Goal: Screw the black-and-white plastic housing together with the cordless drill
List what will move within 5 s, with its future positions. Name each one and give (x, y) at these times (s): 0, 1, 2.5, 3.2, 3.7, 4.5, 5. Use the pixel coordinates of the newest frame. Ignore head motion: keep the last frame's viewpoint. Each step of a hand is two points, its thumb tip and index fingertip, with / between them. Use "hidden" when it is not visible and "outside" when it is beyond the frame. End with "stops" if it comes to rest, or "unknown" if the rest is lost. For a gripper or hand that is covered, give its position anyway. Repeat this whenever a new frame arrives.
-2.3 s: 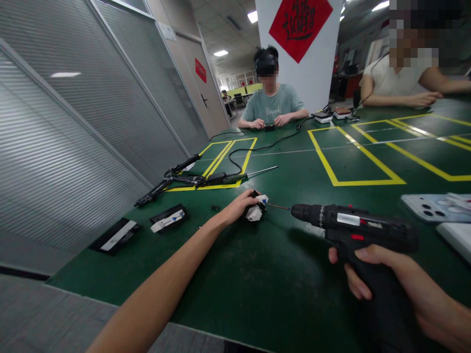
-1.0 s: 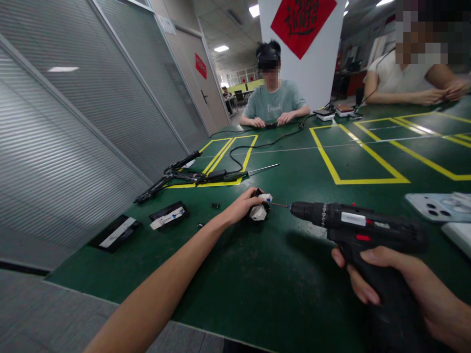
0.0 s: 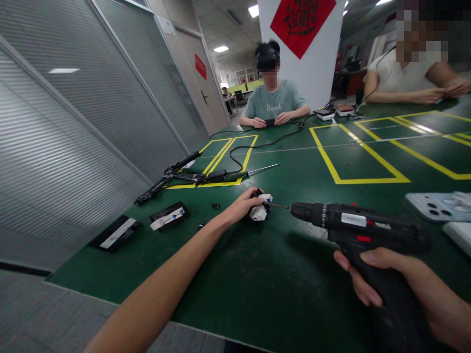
black cordless drill: (368, 242) (369, 243) (370, 244) (374, 244) (378, 245) (377, 244) (390, 232)
right hand: (362, 252)/(340, 265) (362, 251)/(342, 266) (362, 252)/(346, 269) (362, 253)/(348, 269) (369, 254)/(350, 269) (370, 254)/(350, 266) (376, 236)/(356, 247)

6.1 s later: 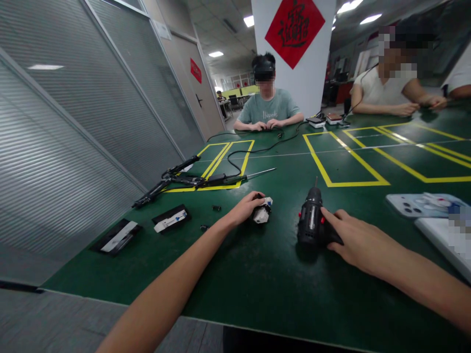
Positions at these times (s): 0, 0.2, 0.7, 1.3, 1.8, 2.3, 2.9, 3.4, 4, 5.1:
black cordless drill: (318, 226) (331, 226) (340, 223) stops
left hand: (266, 200)/(267, 197) (266, 202)/(267, 198) (265, 200)/(267, 199) (262, 200)/(268, 197) (265, 208)/(265, 209) (267, 208)/(268, 208) (269, 208)/(270, 209) (275, 208)/(274, 194) (272, 203)/(273, 203) (263, 204)/(259, 192)
right hand: (333, 240)/(321, 208) (351, 238)/(326, 205) (338, 250)/(319, 202) (296, 238)/(268, 220) (269, 217)/(265, 208) (268, 211)/(271, 213) (269, 209)/(273, 211) (272, 198)/(271, 199) (272, 202)/(273, 204) (268, 201)/(266, 203)

